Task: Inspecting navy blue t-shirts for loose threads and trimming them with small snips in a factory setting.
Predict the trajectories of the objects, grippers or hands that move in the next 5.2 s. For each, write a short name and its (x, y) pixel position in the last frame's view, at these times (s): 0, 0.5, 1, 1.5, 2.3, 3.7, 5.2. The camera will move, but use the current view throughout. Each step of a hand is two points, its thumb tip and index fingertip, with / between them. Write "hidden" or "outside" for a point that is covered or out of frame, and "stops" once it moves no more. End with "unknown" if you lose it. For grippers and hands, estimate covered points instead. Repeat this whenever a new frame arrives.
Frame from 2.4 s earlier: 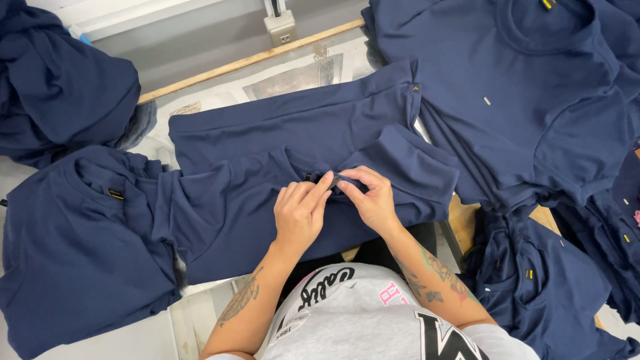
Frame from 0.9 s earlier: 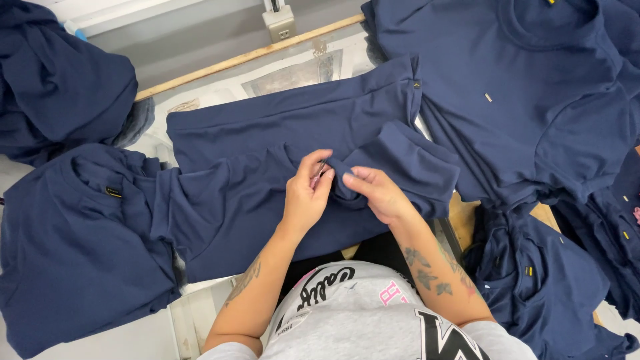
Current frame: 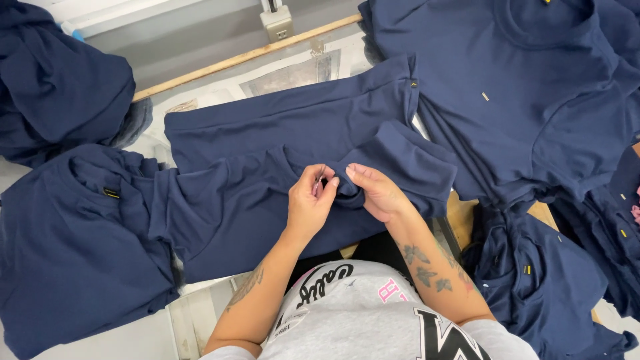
small black thread snips: (317, 184) (327, 185) (333, 181) (316, 180) (342, 173) (323, 182) (322, 188)
left hand: (335, 183)/(330, 176) (338, 182)/(337, 178) (332, 180)/(335, 178) (330, 182)/(331, 179) (341, 180)/(340, 169) (328, 176)/(328, 176) (318, 180)/(322, 176)
right hand: (351, 170)/(349, 178) (348, 167)/(348, 174) (342, 167)/(346, 173) (352, 162)/(352, 168) (352, 161)/(348, 166) (337, 167)/(340, 171) (344, 161)/(344, 166)

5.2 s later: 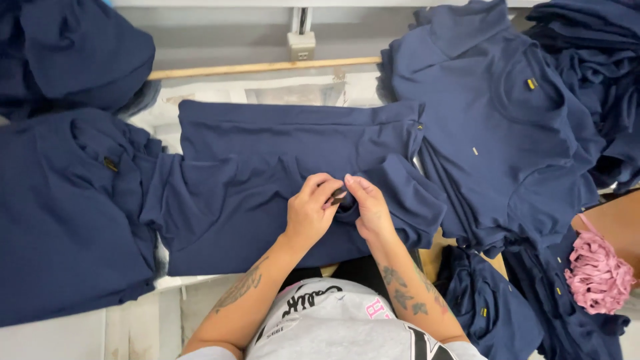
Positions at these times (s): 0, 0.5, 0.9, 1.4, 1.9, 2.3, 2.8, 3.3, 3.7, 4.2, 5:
small black thread snips: (338, 196) (325, 190) (325, 191) (346, 206) (352, 191) (349, 190) (336, 185) (340, 202) (331, 190) stops
left hand: (336, 188)/(340, 185) (338, 196)/(334, 182) (342, 195)/(341, 190) (345, 206)/(348, 201) (352, 199)/(350, 184) (348, 198)/(347, 184) (355, 202)/(342, 177) (363, 201)/(362, 202) (346, 187)/(347, 185) (349, 192)/(350, 184) (347, 197)/(354, 180)
right hand: (350, 178)/(349, 182) (351, 177)/(348, 179) (353, 185)/(348, 183) (358, 181)/(353, 178) (361, 181)/(354, 171) (357, 184)/(350, 177) (365, 179)/(359, 171) (372, 183)/(369, 170) (363, 189)/(366, 172) (365, 188)/(363, 174) (352, 207)/(362, 173)

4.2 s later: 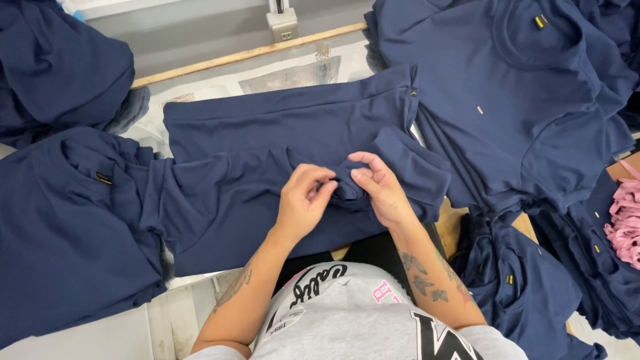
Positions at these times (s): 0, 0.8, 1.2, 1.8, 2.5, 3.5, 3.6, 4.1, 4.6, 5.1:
small black thread snips: (318, 186) (322, 181) (314, 176) (322, 188) (332, 183) (335, 186) (340, 187) (330, 178) stops
right hand: (358, 173)/(355, 158) (343, 195)/(350, 159) (347, 181)/(343, 177) (344, 177)/(343, 172) (346, 175)/(342, 172) (345, 174)/(343, 173) (345, 176)/(342, 178) (341, 176)/(341, 170) stops

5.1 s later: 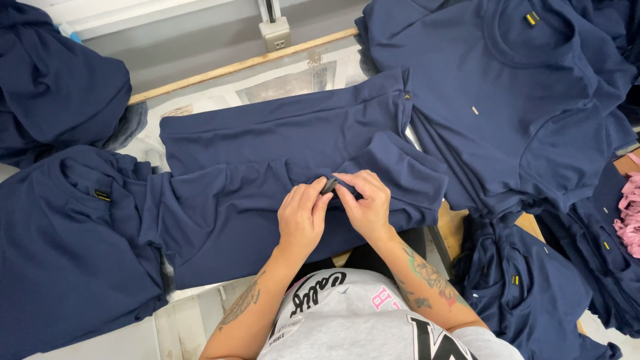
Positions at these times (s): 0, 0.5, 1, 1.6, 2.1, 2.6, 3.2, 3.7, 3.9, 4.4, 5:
small black thread snips: (328, 186) (326, 185) (308, 189) (320, 195) (323, 193) (319, 192) (328, 187) (317, 200) (330, 188) (332, 183) (305, 189)
left hand: (330, 193)/(325, 181) (327, 190)/(326, 178) (325, 183)/(325, 178) (333, 186)/(332, 180) (327, 188)/(327, 188) (329, 187)/(329, 179) (327, 186)/(330, 185) (330, 198)/(331, 197) (334, 195)/(328, 174) (333, 191)/(330, 175) (322, 180)/(314, 158)

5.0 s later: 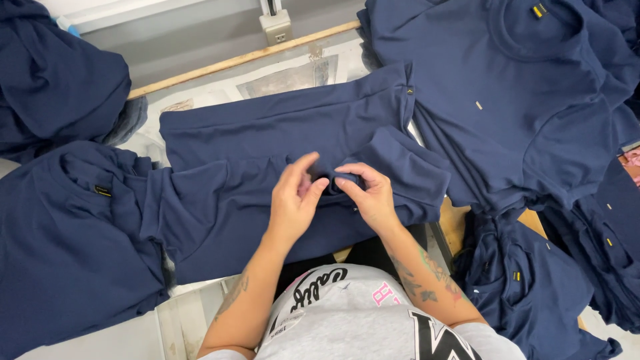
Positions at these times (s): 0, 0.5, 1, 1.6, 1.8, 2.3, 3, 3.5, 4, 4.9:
navy blue t-shirt: (286, 170) (291, 185) (242, 45) (307, 134) (299, 123) (300, 129) (276, 213) (295, 185) (284, 182) (275, 176)
small black thread snips: (305, 185) (249, 178) (255, 190) (261, 203) (264, 209) hidden hidden (289, 131) (374, 123) (281, 140)
white piece of paper: hidden hidden (265, 185) (265, 185) (263, 202) (74, 161) stops
left hand: (323, 176)/(315, 155) (252, 185)/(248, 172) (88, 117)/(106, 118) (243, 163)/(237, 158) (252, 212)/(251, 209) (221, 161)/(210, 139) (126, 166)/(128, 155) (280, 130)/(283, 115) (362, 125)/(368, 106) (285, 143)/(288, 132)
right hand: (337, 181)/(340, 169) (379, 200)/(370, 187) unknown

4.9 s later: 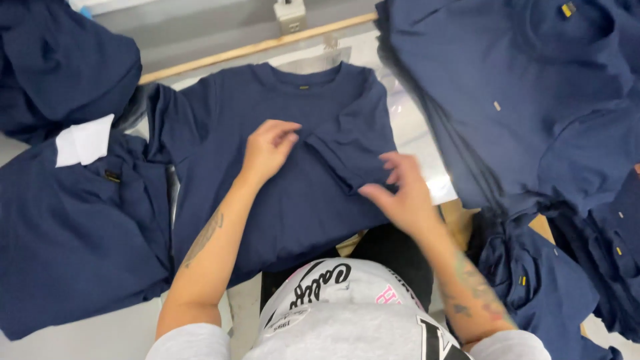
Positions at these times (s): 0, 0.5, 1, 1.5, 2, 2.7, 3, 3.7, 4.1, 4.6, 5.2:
navy blue t-shirt: (285, 170) (283, 173) (303, 170) (304, 170) (299, 177) (274, 194) stops
small black thread snips: (293, 133) (315, 143) (287, 86) (270, 69) (252, 80) (330, 153) (335, 157) (332, 167) (317, 165) (291, 150) (308, 141)
left hand: (297, 136)/(300, 126) (308, 144)/(311, 140) (292, 85)/(296, 82) (270, 79)/(266, 71) (263, 86)/(260, 80) (342, 157)/(348, 145) (345, 156)/(350, 154) (336, 163)/(340, 151) (332, 165)/(335, 152) (313, 149)/(319, 157) (322, 151)/(309, 126)
right hand: (363, 189)/(385, 156) (353, 206)/(351, 198) (470, 136)/(479, 123) (361, 85)/(367, 73) (366, 122)/(358, 117) (368, 152)/(348, 149) (365, 156)/(343, 159) (361, 165)/(344, 161) (368, 171)/(350, 163) (364, 174)/(361, 187) (342, 193)/(339, 195)

